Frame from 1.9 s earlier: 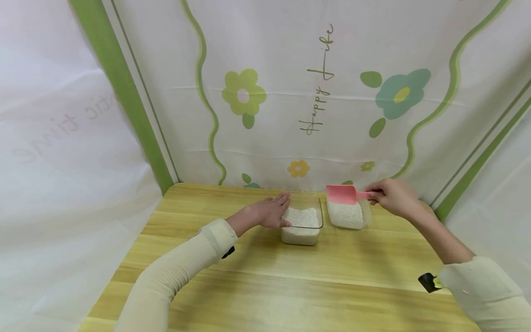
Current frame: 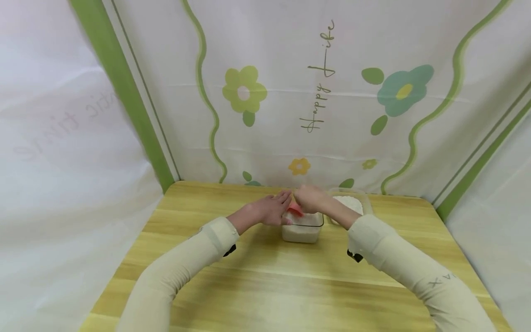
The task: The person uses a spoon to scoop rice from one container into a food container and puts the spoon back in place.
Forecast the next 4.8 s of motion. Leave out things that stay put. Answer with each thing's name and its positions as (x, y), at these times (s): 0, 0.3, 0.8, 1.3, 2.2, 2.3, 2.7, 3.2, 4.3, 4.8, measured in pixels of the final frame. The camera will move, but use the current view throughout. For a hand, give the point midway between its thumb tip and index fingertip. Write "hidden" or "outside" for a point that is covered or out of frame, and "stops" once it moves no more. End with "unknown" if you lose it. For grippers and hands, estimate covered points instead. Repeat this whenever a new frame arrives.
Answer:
pink plastic scoop: (295, 208) (298, 211) (302, 213) (304, 214) (302, 216) (302, 216) (304, 216) (305, 217) (318, 209) (332, 207)
right hand: (304, 208) (309, 209) (311, 213) (312, 215) (314, 215) (313, 214) (319, 217) (323, 217) (338, 214) (353, 212)

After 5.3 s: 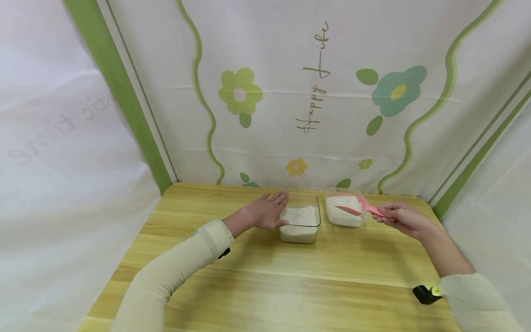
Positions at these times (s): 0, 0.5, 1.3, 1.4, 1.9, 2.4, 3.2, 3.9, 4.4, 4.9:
pink plastic scoop: (355, 206) (377, 207) (381, 208) (382, 208) (384, 208) (383, 205) (380, 200) (352, 196) (319, 199) (303, 200)
right hand: (378, 211) (401, 214) (404, 213) (405, 212) (405, 211) (403, 208) (397, 201) (375, 197) (335, 198) (311, 203)

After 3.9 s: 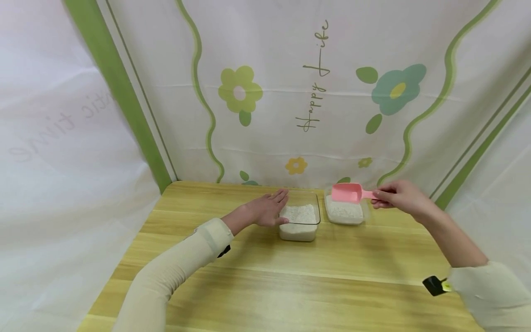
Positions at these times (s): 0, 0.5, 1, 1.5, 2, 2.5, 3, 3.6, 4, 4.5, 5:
pink plastic scoop: (352, 194) (319, 197) (302, 198) (300, 209) stops
right hand: (374, 195) (335, 196) (311, 201) (302, 206) (303, 207) (313, 205) (309, 208) (308, 214) (311, 215) (315, 213) (320, 214)

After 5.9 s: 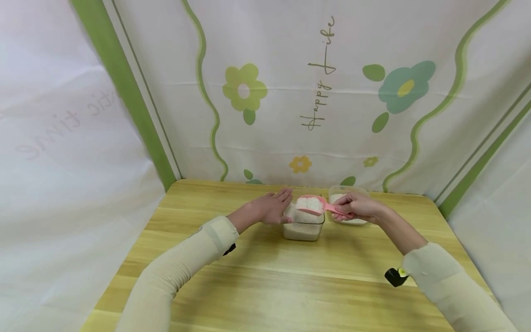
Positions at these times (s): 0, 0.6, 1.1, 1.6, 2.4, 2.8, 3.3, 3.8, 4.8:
pink plastic scoop: (316, 206) (344, 199) (366, 199) (374, 203) (375, 205) (375, 204) (373, 202) (370, 199) (370, 193)
right hand: (336, 211) (361, 207) (383, 207) (393, 208) (396, 208) (394, 208) (392, 206) (389, 204) (389, 199)

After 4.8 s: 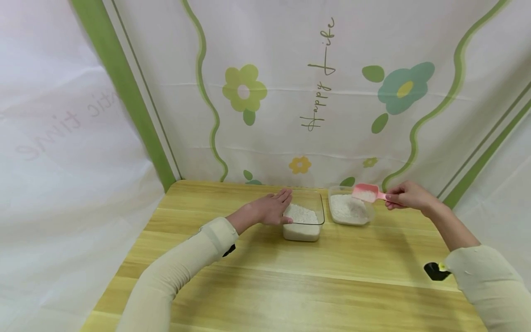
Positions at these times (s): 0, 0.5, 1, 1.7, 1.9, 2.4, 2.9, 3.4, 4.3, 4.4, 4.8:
pink plastic scoop: (370, 194) (369, 192) (369, 190) (367, 190) (368, 191) (366, 190) (364, 190) (361, 188) (312, 203) (309, 203) (299, 208)
right hand: (389, 199) (386, 197) (386, 196) (383, 196) (384, 197) (383, 196) (381, 196) (380, 193) (327, 203) (324, 204) (312, 207)

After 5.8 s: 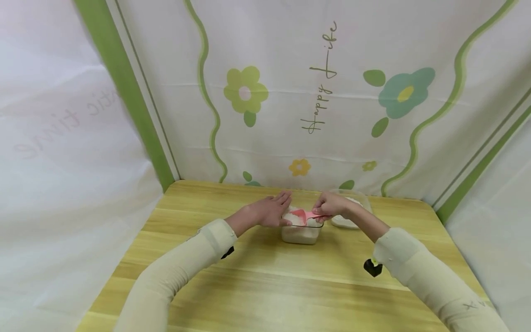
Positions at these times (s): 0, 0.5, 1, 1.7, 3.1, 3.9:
pink plastic scoop: (300, 217) (303, 216) (308, 214) (318, 207) (368, 198) (381, 203)
right hand: (314, 216) (319, 216) (326, 216) (338, 213) (384, 207) (396, 210)

